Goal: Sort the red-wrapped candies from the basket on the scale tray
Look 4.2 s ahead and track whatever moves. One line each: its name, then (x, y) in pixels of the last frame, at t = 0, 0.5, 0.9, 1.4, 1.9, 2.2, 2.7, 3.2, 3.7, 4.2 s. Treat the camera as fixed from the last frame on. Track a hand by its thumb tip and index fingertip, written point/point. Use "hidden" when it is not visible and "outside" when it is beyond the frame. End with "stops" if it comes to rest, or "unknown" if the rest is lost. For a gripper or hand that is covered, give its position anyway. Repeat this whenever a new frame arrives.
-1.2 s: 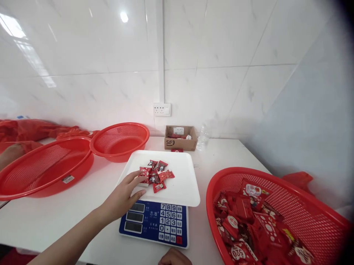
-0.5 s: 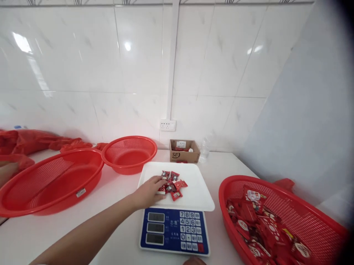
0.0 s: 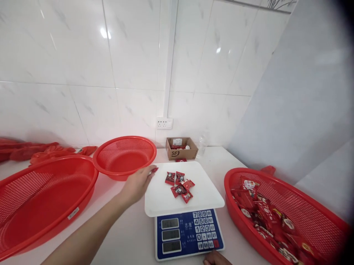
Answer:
red and white wrapped candy: (154, 170) (143, 167) (135, 165) stops
bunch of red-wrapped candies: (180, 186) (180, 186) (181, 189) (180, 185) (178, 179) (177, 185) (151, 164) (146, 162) stops
small red-wrapped candy: hidden hidden hidden hidden hidden hidden (183, 174) (182, 176) (167, 167) (153, 159)
left hand: (152, 172)/(155, 168) (144, 163)/(143, 155) (182, 201)/(183, 176) (170, 185)/(179, 183) (175, 175)/(174, 171) (175, 173)/(183, 176) (151, 153)/(154, 157) (181, 181)/(181, 170) (169, 165)/(170, 163) (153, 180)/(153, 171)

